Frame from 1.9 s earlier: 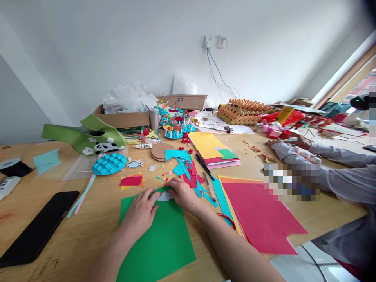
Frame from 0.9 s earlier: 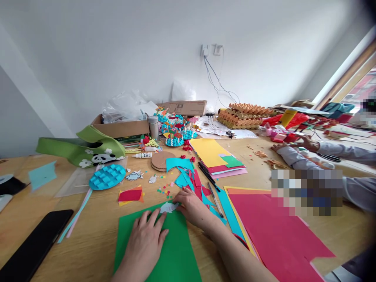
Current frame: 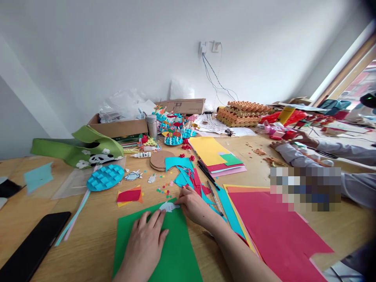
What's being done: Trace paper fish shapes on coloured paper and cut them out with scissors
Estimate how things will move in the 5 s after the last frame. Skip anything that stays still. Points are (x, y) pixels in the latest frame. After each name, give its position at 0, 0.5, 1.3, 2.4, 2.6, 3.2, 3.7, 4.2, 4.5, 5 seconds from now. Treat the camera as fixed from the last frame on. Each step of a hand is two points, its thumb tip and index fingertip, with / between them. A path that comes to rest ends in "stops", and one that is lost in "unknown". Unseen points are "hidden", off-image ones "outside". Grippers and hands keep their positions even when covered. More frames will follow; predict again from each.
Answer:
left hand: (164, 228)/(166, 211) (164, 228)/(166, 211) (162, 226)/(162, 209) (156, 223)/(157, 208) (156, 223)/(157, 207) (158, 225)/(160, 211) (160, 226)/(163, 213) (161, 225)/(162, 209) (161, 225)/(162, 212) (161, 225)/(163, 212)
right hand: (184, 204)/(172, 206) (180, 205)/(176, 207) (176, 208)/(175, 208) (179, 207)/(176, 208) stops

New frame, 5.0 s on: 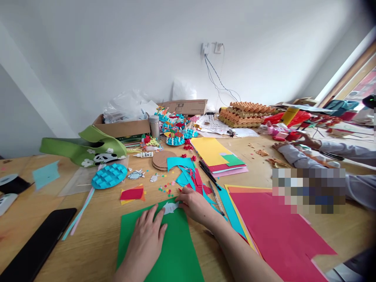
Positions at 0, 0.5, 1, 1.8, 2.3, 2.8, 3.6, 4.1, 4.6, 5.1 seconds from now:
left hand: (163, 223)/(165, 210) (163, 225)/(165, 212) (163, 225)/(166, 213) (162, 220)/(163, 210) (156, 216)/(160, 208) (159, 219)/(163, 205) (154, 224)/(165, 216) (162, 225)/(170, 213) (166, 225)/(169, 212) (166, 225)/(169, 213)
right hand: (180, 203)/(176, 203) (179, 205)/(178, 205) (181, 193)/(179, 196) (176, 205)/(174, 206) (176, 205)/(175, 206) (178, 206)/(177, 204) (177, 210)/(175, 206) (176, 204)/(177, 204) (181, 205)/(181, 205) (179, 204)/(180, 205)

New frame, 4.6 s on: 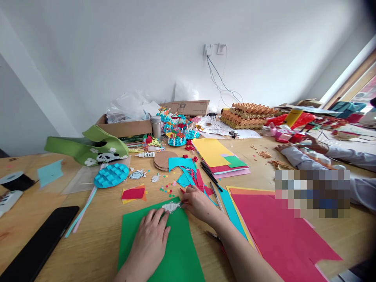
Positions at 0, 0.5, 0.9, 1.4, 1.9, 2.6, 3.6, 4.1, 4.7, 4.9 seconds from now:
left hand: (166, 225)/(170, 213) (167, 225)/(170, 213) (167, 225)/(170, 212) (167, 225)/(169, 212) (166, 225)/(169, 213) (166, 225)/(169, 212) (167, 225)/(170, 211) (174, 223)/(172, 209) stops

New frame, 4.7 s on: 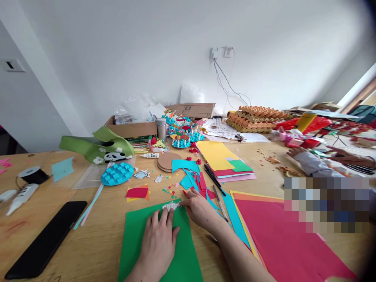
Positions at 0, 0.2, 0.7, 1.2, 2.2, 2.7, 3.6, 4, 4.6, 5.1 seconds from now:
red pen: (192, 181) (192, 181) (192, 181) (192, 181) (192, 183) (189, 185) (184, 185) (183, 184) (195, 183) (173, 191)
right hand: (187, 204)/(180, 208) (187, 204)/(179, 207) (187, 204)/(180, 208) (189, 192)/(181, 190) (199, 207)/(189, 195) (187, 191)/(185, 184) (183, 205)/(179, 203) (183, 205)/(178, 203) (197, 183)/(188, 179) (168, 188)/(170, 193)

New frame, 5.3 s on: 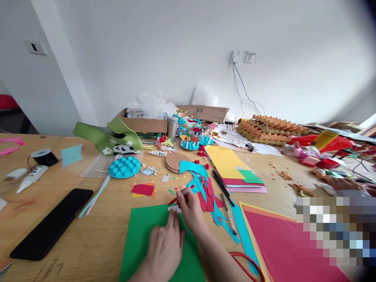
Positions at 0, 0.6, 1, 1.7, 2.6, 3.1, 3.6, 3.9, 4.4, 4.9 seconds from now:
red pen: (181, 195) (179, 195) (184, 194) (185, 195) (190, 190) (192, 190) (186, 194) (182, 196) (179, 196) (184, 195)
left hand: (178, 229)/(177, 213) (177, 228)/(176, 212) (177, 227)/(177, 214) (180, 227)/(177, 214) (185, 228)/(181, 211) (189, 227)/(182, 211) (184, 227)/(182, 211) stops
right hand: (178, 191)/(178, 199) (176, 194)/(177, 200) (182, 190)/(182, 196) (187, 195)/(181, 191) (187, 189)/(183, 184) (186, 189)/(184, 189) (182, 190)/(183, 199) (179, 192)/(179, 200) (176, 194)/(176, 202) (179, 195)/(174, 195)

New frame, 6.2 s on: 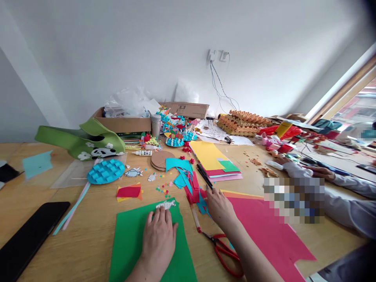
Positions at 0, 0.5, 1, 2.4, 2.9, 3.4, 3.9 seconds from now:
clear pen with black grip: (209, 190) (209, 192) (159, 192) (158, 191) (158, 191) (160, 189) (165, 188)
right hand: (208, 198)/(206, 196) (210, 190)/(204, 185) (168, 185)/(166, 188) (163, 193)/(163, 198) (164, 191)/(164, 198) (166, 190)/(166, 195) (169, 189)/(169, 194)

